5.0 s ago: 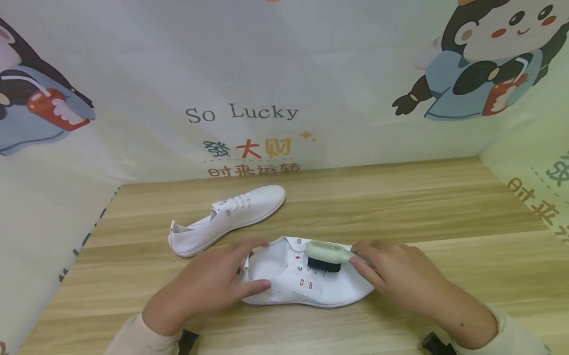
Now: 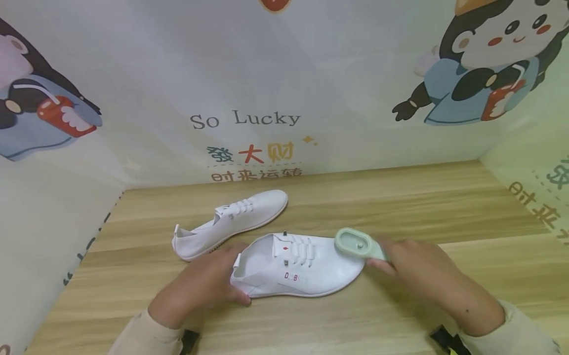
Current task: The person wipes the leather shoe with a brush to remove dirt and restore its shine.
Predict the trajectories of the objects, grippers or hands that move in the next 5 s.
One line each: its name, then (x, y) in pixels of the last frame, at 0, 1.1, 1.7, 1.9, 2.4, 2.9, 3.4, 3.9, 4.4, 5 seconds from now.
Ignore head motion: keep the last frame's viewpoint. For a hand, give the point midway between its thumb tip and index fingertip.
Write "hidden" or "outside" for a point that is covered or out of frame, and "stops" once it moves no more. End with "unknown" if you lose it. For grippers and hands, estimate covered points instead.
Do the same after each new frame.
pale green shoe brush: (363, 247) (353, 264) (362, 256) (362, 248) (357, 253) (353, 257) (353, 262) (360, 261) (357, 254) (353, 258)
right hand: (357, 248) (351, 267) (358, 257) (357, 252) (351, 256) (349, 260) (350, 265) (355, 261) (351, 254) (347, 258)

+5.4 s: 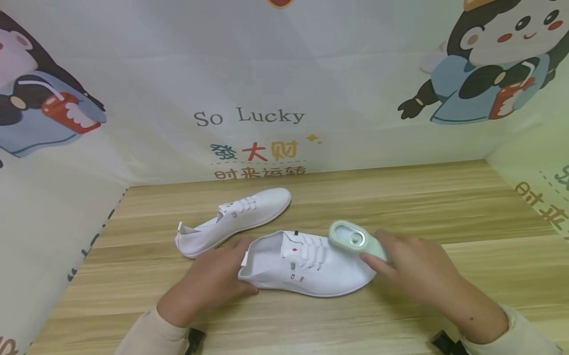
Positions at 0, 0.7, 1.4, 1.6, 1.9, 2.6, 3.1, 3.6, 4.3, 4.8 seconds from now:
white leather shoe: (307, 265) (319, 279) (320, 288) (318, 289) (316, 291) (309, 302) (310, 300) (309, 283) (312, 288) (315, 288)
pale green shoe brush: (358, 242) (356, 242) (355, 258) (354, 261) (353, 264) (341, 281) (342, 276) (345, 263) (325, 271) (308, 281)
left hand: (253, 259) (266, 266) (258, 259) (257, 259) (259, 261) (266, 259) (265, 258) (266, 252) stops
right hand: (356, 247) (352, 244) (350, 254) (352, 257) (353, 262) (338, 273) (340, 267) (343, 258) (332, 270) (312, 283)

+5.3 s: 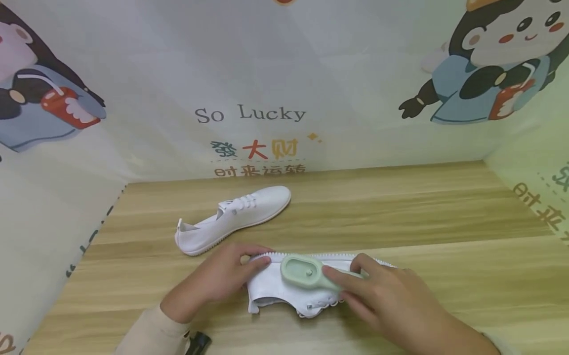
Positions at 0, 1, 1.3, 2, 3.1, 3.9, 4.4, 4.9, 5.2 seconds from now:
pale green shoe brush: (317, 274) (337, 273) (318, 284) (323, 283) (323, 292) (315, 289) (341, 281) (367, 276) (344, 279)
right hand: (321, 278) (343, 274) (326, 282) (330, 283) (329, 290) (322, 289) (345, 281) (371, 273) (351, 274)

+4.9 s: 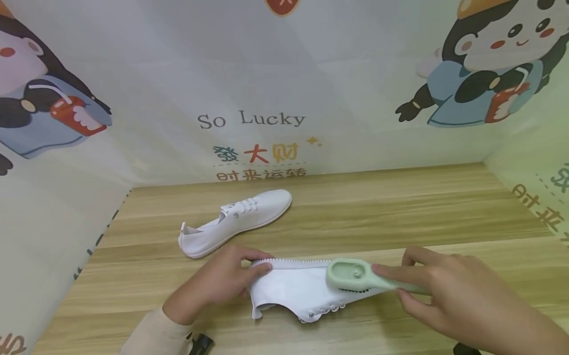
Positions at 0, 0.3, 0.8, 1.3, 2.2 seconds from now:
white leather shoe: (316, 289) (315, 291) (315, 263) (321, 250) (316, 242)
pale green shoe brush: (365, 277) (343, 280) (347, 280) (342, 316) (371, 290)
left hand: (268, 258) (268, 255) (268, 245) (268, 234) (258, 228)
right hand: (370, 274) (350, 275) (351, 269) (352, 304) (373, 289)

